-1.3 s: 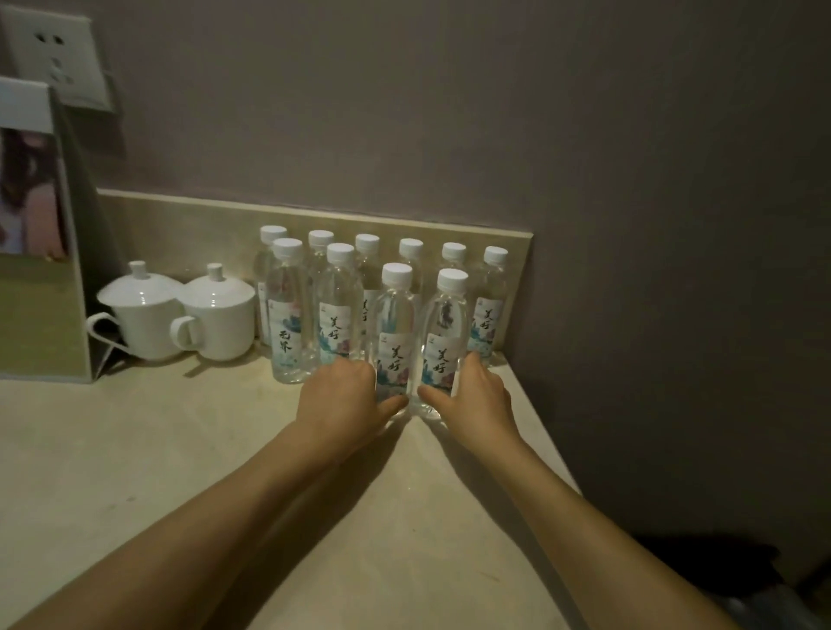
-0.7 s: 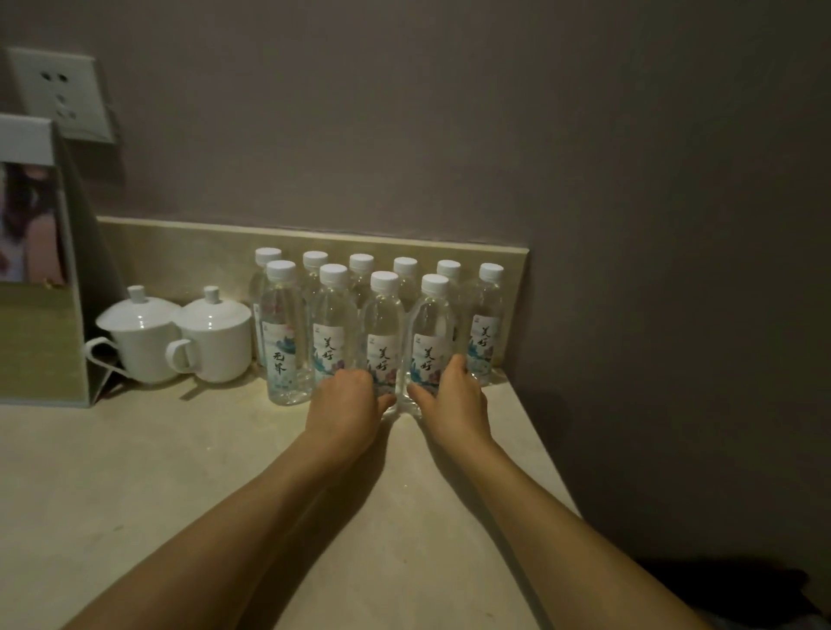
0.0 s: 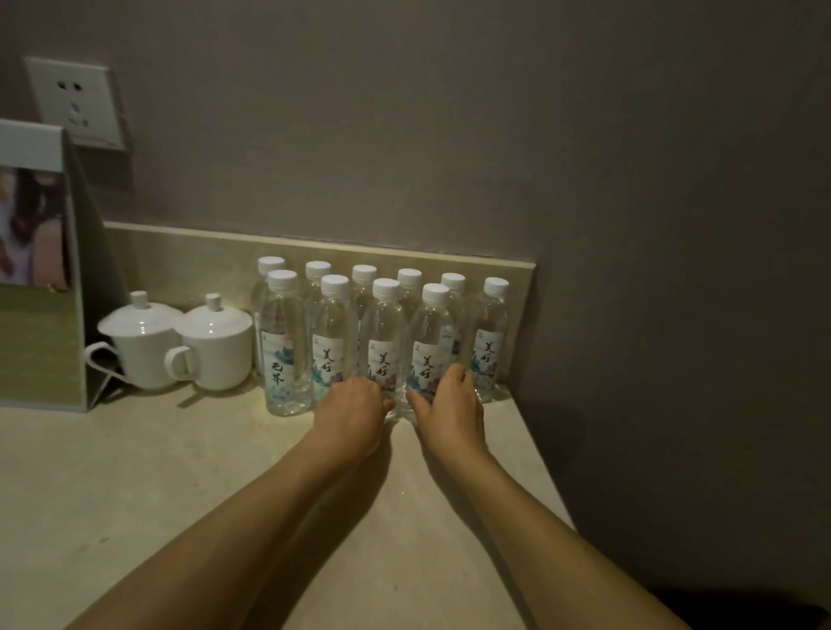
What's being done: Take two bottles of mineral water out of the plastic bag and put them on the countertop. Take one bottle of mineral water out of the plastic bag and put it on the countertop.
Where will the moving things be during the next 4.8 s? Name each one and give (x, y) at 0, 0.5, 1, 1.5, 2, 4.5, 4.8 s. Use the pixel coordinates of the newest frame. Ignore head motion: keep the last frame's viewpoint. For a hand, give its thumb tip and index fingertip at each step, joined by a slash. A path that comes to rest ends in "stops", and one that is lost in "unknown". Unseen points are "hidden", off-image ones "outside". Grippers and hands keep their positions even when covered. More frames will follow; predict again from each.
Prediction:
left hand: (393, 395)/(369, 401) (388, 398)/(367, 405) (389, 394)/(375, 402) (389, 391)/(374, 403) (549, 385)/(535, 428) outside outside
right hand: (410, 387)/(447, 367) (408, 387)/(444, 370) (405, 388)/(443, 369) (409, 394)/(447, 376) (607, 383)/(608, 394) outside outside

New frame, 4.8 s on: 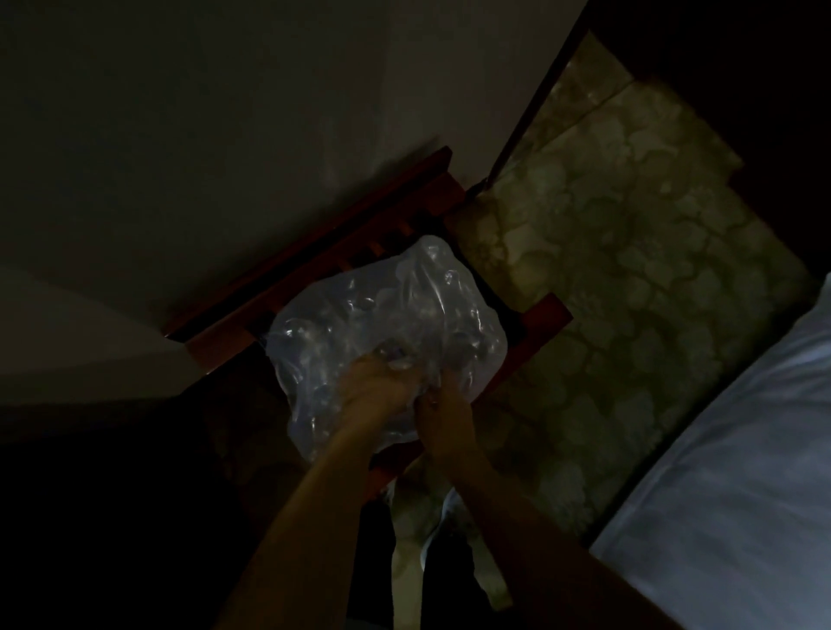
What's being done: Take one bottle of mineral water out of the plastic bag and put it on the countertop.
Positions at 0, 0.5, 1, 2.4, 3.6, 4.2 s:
clear water bottle with white cap: hidden (407, 398) (236, 495) hidden hidden hidden
clear plastic bag: (383, 338) (379, 347) (373, 543) hidden hidden hidden
left hand: (426, 358)/(407, 374) (392, 353)/(354, 388) outside/(245, 626) unknown
right hand: (421, 390)/(427, 377) (397, 349)/(378, 390) (193, 549)/(237, 526) unknown

